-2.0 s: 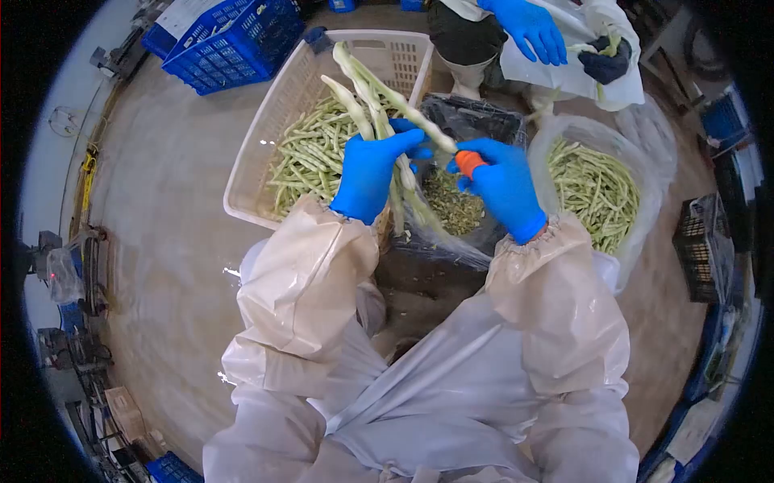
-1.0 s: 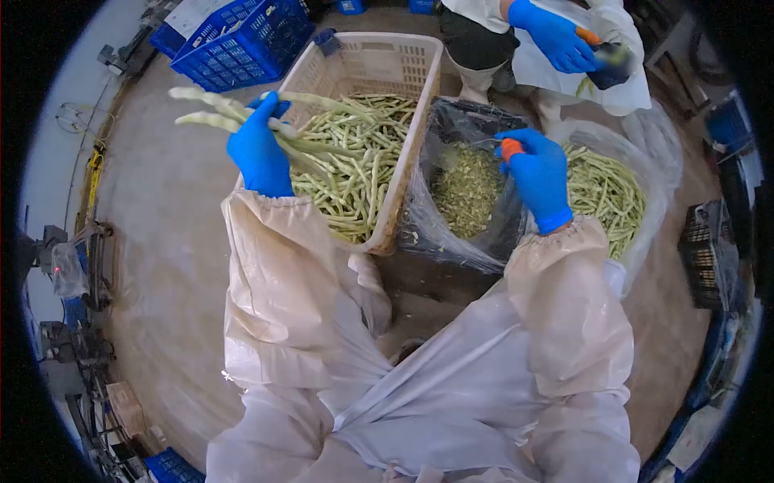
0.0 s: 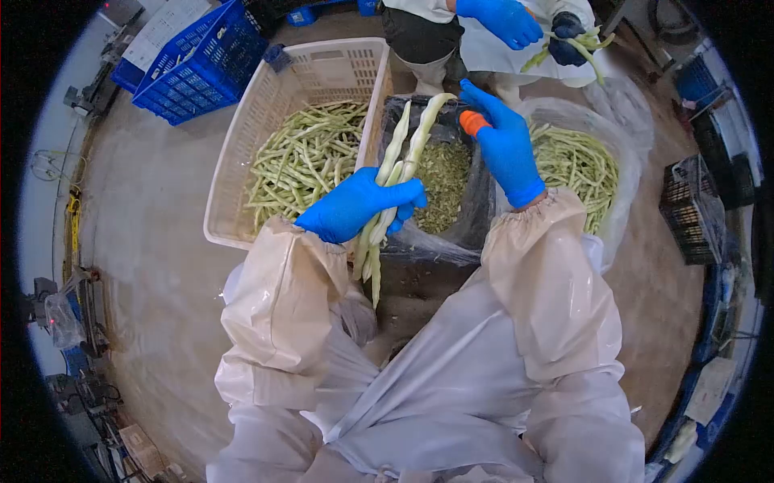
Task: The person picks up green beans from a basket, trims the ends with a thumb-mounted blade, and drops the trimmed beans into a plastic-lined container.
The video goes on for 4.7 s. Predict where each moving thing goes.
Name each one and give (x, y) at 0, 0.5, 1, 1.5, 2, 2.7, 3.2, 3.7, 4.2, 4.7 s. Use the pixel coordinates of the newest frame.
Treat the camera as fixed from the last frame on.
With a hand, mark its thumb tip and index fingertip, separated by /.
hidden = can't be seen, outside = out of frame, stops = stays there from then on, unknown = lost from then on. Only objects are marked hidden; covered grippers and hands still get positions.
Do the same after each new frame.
bunch of green beans: (389, 187) (342, 184) (331, 156) (390, 153) (378, 150) (368, 161) (275, 156) (289, 159) (397, 160) (373, 147)
left hand: (419, 190)/(415, 205) (329, 125)/(354, 133) (363, 139)/(363, 123) (399, 175)/(384, 155) (408, 171)/(395, 159) (410, 168)/(402, 156) (248, 107)/(255, 109) (265, 108)/(274, 104) (405, 169)/(400, 147) (400, 158)/(393, 144)
right hand: (467, 116)/(465, 88) (455, 130)/(454, 119) (437, 159)/(438, 146) (433, 153)/(423, 138) (434, 143)/(424, 143) (429, 151)/(417, 153) (457, 136)/(447, 121) (414, 165)/(399, 167) (425, 173)/(417, 165) (416, 159)/(409, 155)

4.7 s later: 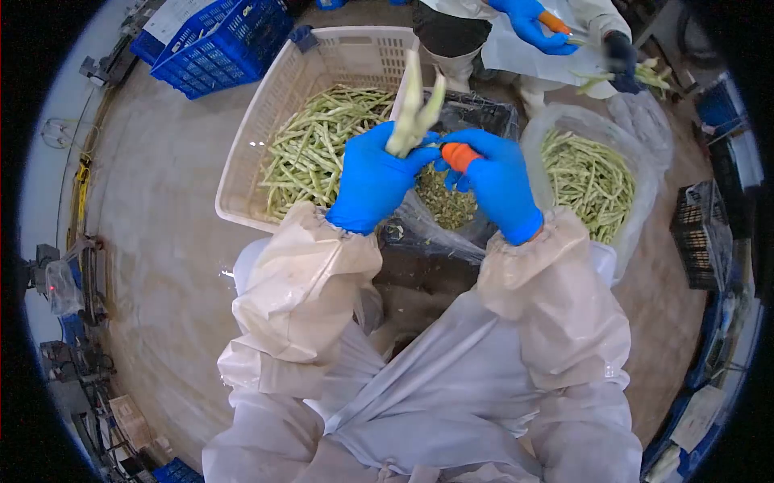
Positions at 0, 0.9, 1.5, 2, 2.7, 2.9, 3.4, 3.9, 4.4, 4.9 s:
bunch of green beans: (406, 135) (236, 143) (362, 147) (335, 134) (416, 151) (411, 150) (317, 126) (327, 130) (432, 152) (393, 140)
left hand: (433, 149)/(426, 135) (226, 104)/(220, 98) (359, 106)/(368, 116) (357, 101)/(360, 99) (443, 168)/(432, 168) (433, 174)/(420, 168) (323, 91)/(337, 85) (334, 93)/(342, 87) (431, 166)/(423, 148) (430, 146)/(429, 139)
right hand: (450, 153)/(442, 147) (505, 125)/(509, 104) (414, 185)/(413, 183) (444, 149)/(432, 152) (456, 151)/(451, 138) (454, 169)/(457, 157) (484, 137)/(486, 124) (431, 174)/(424, 170) (449, 175)/(445, 166) (457, 156)/(442, 156)

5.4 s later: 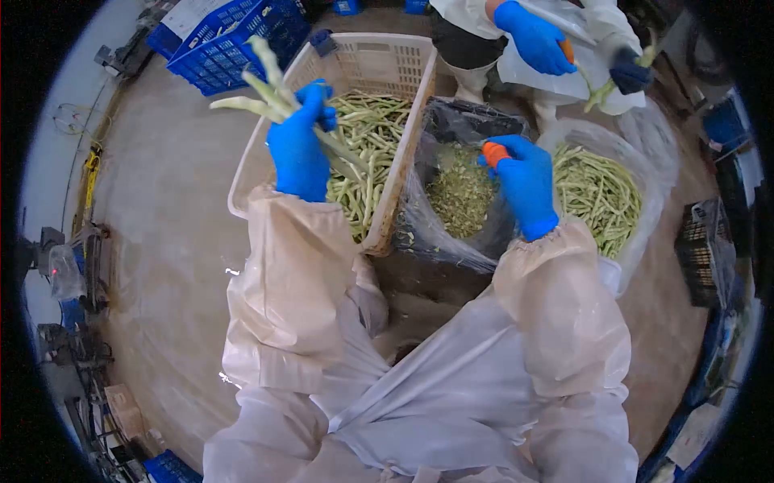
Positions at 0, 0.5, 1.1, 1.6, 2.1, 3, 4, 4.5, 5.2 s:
bunch of green beans: (300, 121) (378, 136) (386, 144) (424, 142) (425, 149) (356, 133) (358, 114) (406, 145) (237, 139)
left hand: (316, 90)/(320, 87) (402, 118)/(413, 120) (385, 108)/(410, 104) (444, 154)/(435, 124) (437, 164)/(422, 146) (378, 106)/(385, 96) (391, 121)/(380, 94) (448, 146)/(446, 142) (231, 101)/(232, 101)
right hand: (489, 148)/(485, 144) (495, 141)/(495, 128) (444, 182)/(434, 176) (485, 155)/(469, 160) (474, 165)/(469, 148) (466, 181)/(462, 182) (477, 161)/(477, 153) (472, 161)/(456, 159) (540, 140)/(543, 141)

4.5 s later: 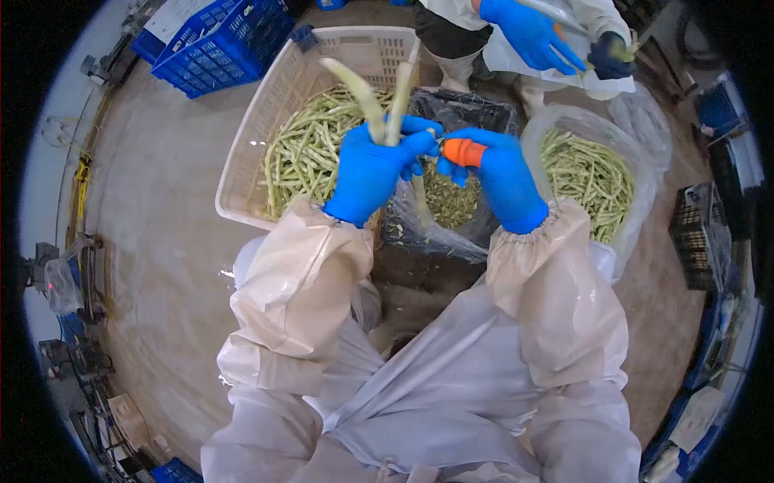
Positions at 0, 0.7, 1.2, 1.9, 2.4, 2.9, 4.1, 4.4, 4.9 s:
bunch of green beans: (387, 135) (218, 140) (358, 142) (423, 150) (358, 119) (304, 119) (409, 149) (404, 140) (281, 120)
left hand: (430, 135)/(428, 131) (210, 102)/(211, 102) (368, 97)/(392, 120) (435, 161)/(426, 138) (368, 95)/(380, 96) (278, 88)/(297, 76) (426, 158)/(418, 141) (432, 148)/(425, 132) (286, 80)/(298, 81)
right hand: (456, 148)/(440, 148) (526, 126)/(530, 126) (492, 125)/(492, 112) (467, 158)/(465, 149) (471, 142)/(462, 132) (451, 151)/(443, 136) (455, 162)/(450, 151) (461, 143)/(450, 141) (459, 163)/(456, 154)

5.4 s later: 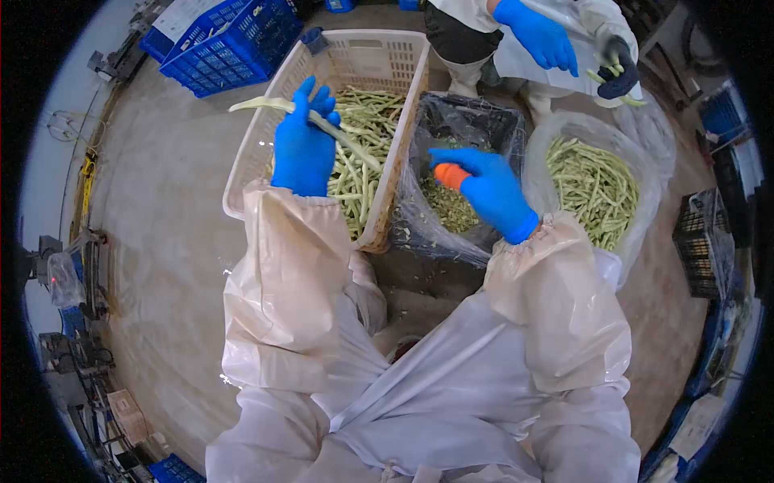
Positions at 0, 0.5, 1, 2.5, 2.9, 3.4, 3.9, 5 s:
bunch of green beans: (312, 118) (348, 126) (361, 138) (410, 134) (419, 149) (427, 153) (398, 149) hidden
left hand: (299, 91)/(314, 80) (335, 98)/(351, 90) (344, 111)/(375, 109) (416, 138)/(428, 144) (431, 159)/(425, 156) (447, 157)/(441, 146) (347, 85)/(357, 79) (349, 101)/(346, 87)
right hand: (443, 175)/(437, 156) (429, 185)/(419, 180) (434, 185)/(433, 173) (543, 129)/(544, 113) (494, 133)/(488, 119) (464, 157)/(457, 152) (469, 155)/(458, 148) (598, 206)/(596, 201)

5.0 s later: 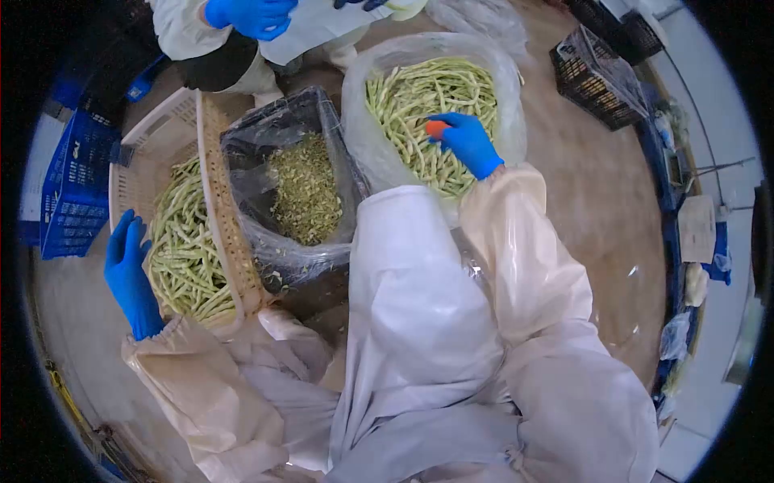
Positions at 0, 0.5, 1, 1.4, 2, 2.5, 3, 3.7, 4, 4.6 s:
bunch of green beans: hidden hidden hidden hidden (493, 121) (418, 22) (207, 237) (162, 245) (132, 265) (107, 298)
left hand: (132, 230)/(128, 214) (179, 202)/(174, 190) (196, 202)/(191, 187) (197, 210)/(191, 193) (197, 216)/(194, 200) (197, 229)/(215, 192) (224, 254)/(217, 196) (173, 248)/(162, 206) (111, 245)/(113, 236) (81, 289)/(84, 285)
right hand: (430, 127)/(428, 121) (461, 119)/(476, 128) (461, 125)/(474, 131) (465, 129)/(476, 130) (477, 129)/(485, 109) (383, 47)/(389, 13) (203, 268)/(183, 215) (184, 265)/(175, 188) (213, 289)/(215, 277) (226, 230)/(230, 226)

